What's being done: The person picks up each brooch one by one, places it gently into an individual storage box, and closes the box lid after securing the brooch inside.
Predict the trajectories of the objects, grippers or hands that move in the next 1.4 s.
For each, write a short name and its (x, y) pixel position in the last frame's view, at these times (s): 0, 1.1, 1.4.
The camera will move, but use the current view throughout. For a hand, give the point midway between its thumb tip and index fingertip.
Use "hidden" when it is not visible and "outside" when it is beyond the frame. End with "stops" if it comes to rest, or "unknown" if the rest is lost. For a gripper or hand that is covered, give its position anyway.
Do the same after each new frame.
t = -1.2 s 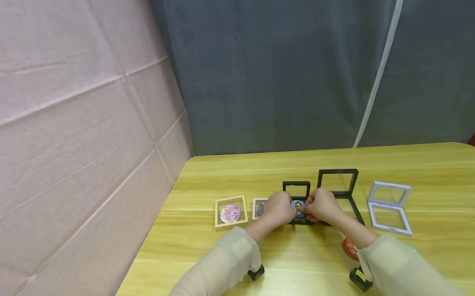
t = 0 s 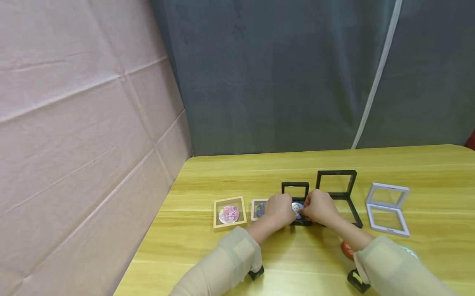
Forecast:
left hand: (291, 215) (283, 185) unknown
right hand: (304, 214) (311, 226) unknown

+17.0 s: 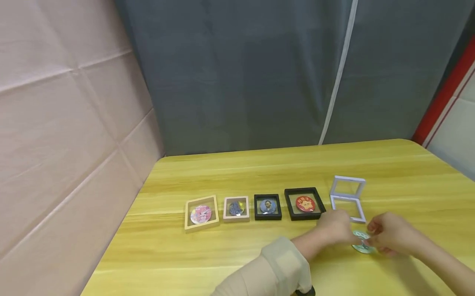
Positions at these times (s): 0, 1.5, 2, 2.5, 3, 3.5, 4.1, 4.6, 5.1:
pale green round brooch: hidden (356, 225) (352, 208) (351, 201) (351, 201) (351, 203) stops

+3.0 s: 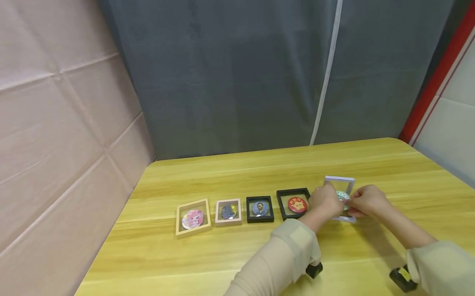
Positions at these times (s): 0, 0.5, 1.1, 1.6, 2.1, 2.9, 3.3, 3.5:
left hand: (340, 199) (340, 201) (341, 203) (340, 204) (338, 207) (326, 188) (331, 187) (331, 188)
right hand: (351, 207) (351, 210) (352, 211) (350, 211) (348, 211) (353, 222) stops

